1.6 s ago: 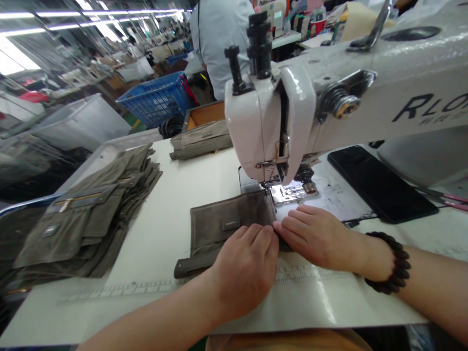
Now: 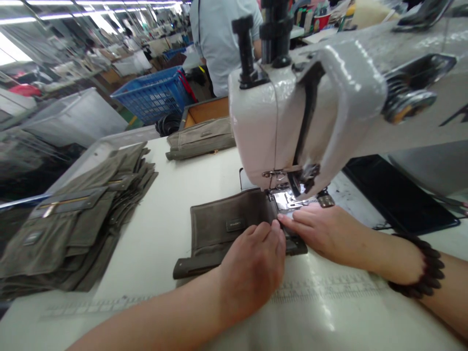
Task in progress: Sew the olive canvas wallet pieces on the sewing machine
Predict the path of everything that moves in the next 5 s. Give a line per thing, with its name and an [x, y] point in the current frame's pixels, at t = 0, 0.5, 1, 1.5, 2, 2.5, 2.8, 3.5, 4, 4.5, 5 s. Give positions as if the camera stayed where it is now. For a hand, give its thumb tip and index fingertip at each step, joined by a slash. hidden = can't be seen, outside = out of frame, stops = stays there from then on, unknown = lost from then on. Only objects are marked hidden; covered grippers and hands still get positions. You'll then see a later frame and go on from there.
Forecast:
olive canvas zip wallet piece: [234, 236] [232, 220] [232, 216] [232, 208] [233, 204] [230, 203] [232, 205] [231, 202] [230, 197] [231, 193] [231, 193]
left hand: [275, 248]/[282, 232] [270, 229]/[276, 216] [271, 228]/[277, 220] [269, 221]/[275, 213] [264, 212]/[273, 211] [260, 207]/[268, 205] [266, 219]/[271, 216] [268, 221]/[270, 218] [268, 216]/[269, 211] [266, 209]/[268, 208] [266, 207]/[267, 208]
right hand: [296, 228]/[282, 223] [300, 230]/[286, 225] [299, 228]/[287, 225] [298, 220]/[283, 211] [291, 209]/[291, 200] [294, 219]/[308, 227] [302, 219]/[309, 225] [302, 217]/[284, 217] [297, 210]/[283, 210] [293, 207]/[278, 202] [292, 209]/[279, 200]

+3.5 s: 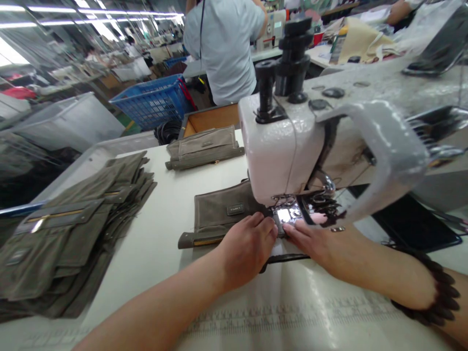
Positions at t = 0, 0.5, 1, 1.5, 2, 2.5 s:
olive canvas zip wallet piece: [234, 216] [233, 211] [233, 207] [233, 207] [233, 209] [218, 276]
left hand: [272, 238]/[274, 233] [273, 232]/[273, 226] [270, 224]/[271, 223] [270, 223]/[271, 223] [270, 221]/[272, 221] [246, 310]/[257, 295]
right hand: [308, 234]/[288, 233] [302, 226]/[287, 224] [297, 222]/[281, 216] [296, 224]/[282, 214] [290, 220]/[284, 217] [308, 326]/[289, 301]

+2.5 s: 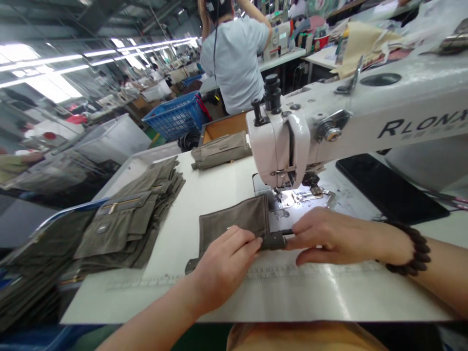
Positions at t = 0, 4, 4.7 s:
olive canvas zip wallet piece: [235, 232] [216, 149] [216, 149]
olive canvas zip wallet piece: [113, 222] [112, 225] [97, 258]
left hand: [255, 252]/[263, 245] [126, 252]/[121, 229] [121, 293]/[154, 263]

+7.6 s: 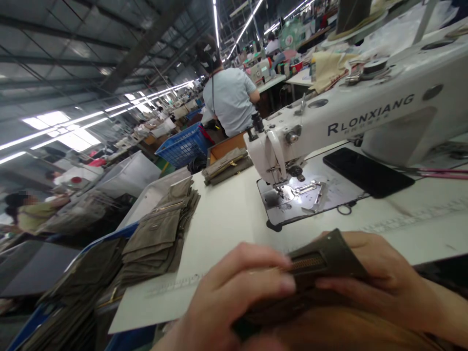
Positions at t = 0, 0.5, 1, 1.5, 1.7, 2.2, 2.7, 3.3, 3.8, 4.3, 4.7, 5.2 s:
olive canvas zip wallet piece: [300, 288] [269, 272] [268, 279] [266, 272] [265, 272] [266, 268] [273, 271] [274, 270] [266, 266] [262, 266] [257, 258] [262, 244]
left hand: outside/[282, 277] [265, 246]/[266, 224] [266, 237]/[267, 229] [263, 229]/[262, 233] [259, 230]/[258, 232] [257, 231]/[257, 229] [267, 234]/[268, 236] [266, 229]/[266, 233] [259, 227]/[260, 232] [258, 224]/[258, 231] [261, 216]/[260, 222] [273, 207]/[273, 211]
right hand: [319, 283]/[312, 287] [291, 251]/[315, 269] [289, 252]/[316, 270] [286, 252]/[312, 272] [290, 252]/[306, 266] [297, 248]/[315, 259] [278, 239]/[283, 247] [278, 235]/[289, 247] [285, 247]/[303, 252] [285, 251]/[291, 243] [299, 239]/[276, 242] [299, 228]/[290, 233]

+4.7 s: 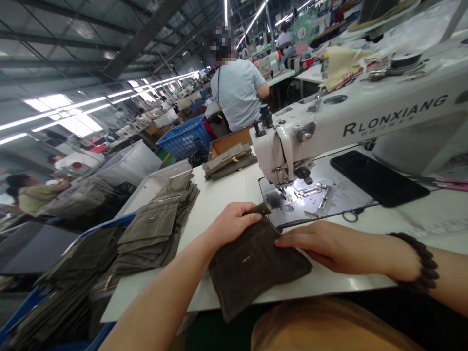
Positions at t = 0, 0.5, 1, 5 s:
olive canvas zip wallet piece: [254, 261] [260, 245] [262, 242] [266, 220]
left hand: [262, 217]/[260, 223] [274, 207]/[274, 212] [277, 204]/[275, 208] [275, 190]/[277, 187]
right hand: [301, 245]/[276, 246] [301, 233]/[291, 236] [301, 230]/[291, 232] unknown

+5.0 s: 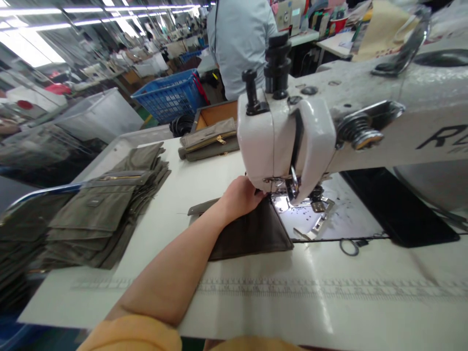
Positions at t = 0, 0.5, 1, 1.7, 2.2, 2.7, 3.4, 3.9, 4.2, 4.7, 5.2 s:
olive canvas zip wallet piece: [245, 229] [241, 230] [240, 233] [244, 232] [243, 231] [243, 228] [242, 229] [242, 227] [242, 223] [238, 212] [235, 212]

